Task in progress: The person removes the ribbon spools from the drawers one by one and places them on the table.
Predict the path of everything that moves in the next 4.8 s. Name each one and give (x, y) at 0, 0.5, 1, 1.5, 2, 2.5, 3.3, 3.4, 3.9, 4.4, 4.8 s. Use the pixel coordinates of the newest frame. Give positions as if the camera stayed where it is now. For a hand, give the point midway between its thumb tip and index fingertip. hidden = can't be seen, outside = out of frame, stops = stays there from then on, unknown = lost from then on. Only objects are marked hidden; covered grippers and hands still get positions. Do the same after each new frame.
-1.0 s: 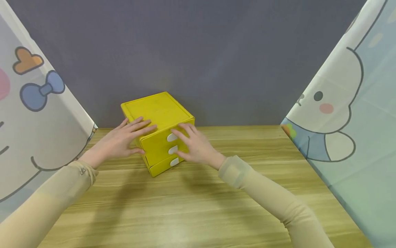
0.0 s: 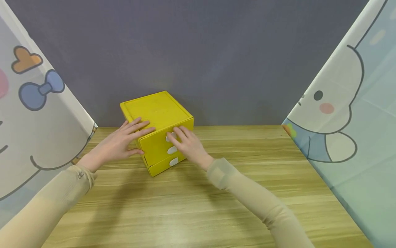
yellow top drawer with white handle: (165, 136) (166, 136) (166, 141) (168, 145) (172, 148) (173, 152) (177, 154) (177, 154) (178, 155) stops
green ribbon spool: hidden hidden hidden (163, 132) (165, 135) (168, 138) (171, 142) stops
right hand: (170, 136) (170, 136) (171, 138) (173, 141) (177, 146) (180, 150) (185, 157) (185, 158) (186, 160) (186, 161) (190, 152)

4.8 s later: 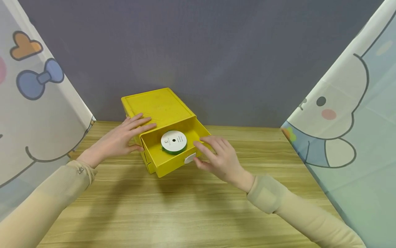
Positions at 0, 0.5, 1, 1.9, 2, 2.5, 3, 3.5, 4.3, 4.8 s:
green ribbon spool: (174, 142) (174, 142) (174, 142) (174, 142) (174, 142) (174, 142) (172, 143) (173, 145) (178, 139) (203, 120)
right hand: (194, 151) (178, 137) (163, 141) (159, 147) (159, 147) (160, 151) (162, 151) (163, 152) (167, 145) (191, 125)

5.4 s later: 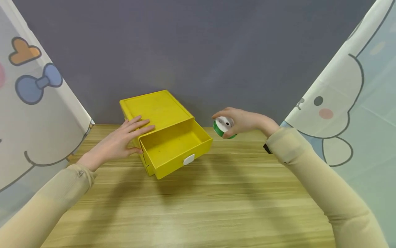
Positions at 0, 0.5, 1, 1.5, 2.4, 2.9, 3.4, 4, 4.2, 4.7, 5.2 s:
green ribbon spool: (226, 127) (233, 142) (229, 152) (224, 160) (217, 172) stops
right hand: (218, 129) (225, 144) (220, 156) (216, 165) (210, 178) (209, 180) (208, 180) (208, 181) (208, 181) (209, 181) (201, 182)

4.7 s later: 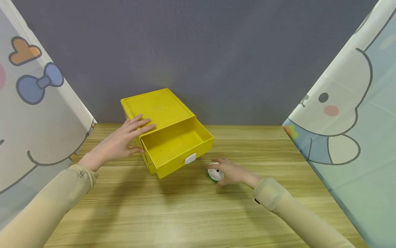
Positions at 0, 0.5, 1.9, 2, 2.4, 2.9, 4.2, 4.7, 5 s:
yellow top drawer with white handle: (179, 152) (179, 152) (179, 153) (179, 153) (179, 152) (177, 149) (172, 143) (171, 140) (170, 138)
right hand: (212, 180) (204, 181) (186, 164) (187, 163) (185, 161) (181, 158) (173, 148) (170, 143) (169, 143)

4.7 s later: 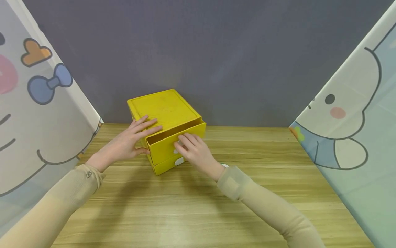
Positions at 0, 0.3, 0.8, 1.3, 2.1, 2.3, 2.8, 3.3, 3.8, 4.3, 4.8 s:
right hand: (176, 144) (175, 144) (173, 142) (172, 139) (175, 148) (177, 154) (175, 156) (175, 154) (174, 152) (174, 153) (175, 155)

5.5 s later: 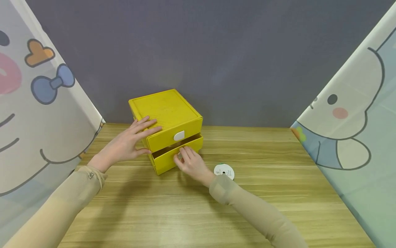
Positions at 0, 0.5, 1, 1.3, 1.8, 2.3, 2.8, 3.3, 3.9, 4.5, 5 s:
yellow middle drawer with white handle: (178, 154) (179, 155) (179, 156) (180, 157) (181, 158) (182, 160) (183, 162) (184, 163) (186, 165) (187, 167) (188, 169)
right hand: (178, 157) (180, 160) (181, 161) (182, 162) (183, 165) (185, 169) (187, 173) (189, 176) (192, 179) (194, 182) (196, 186)

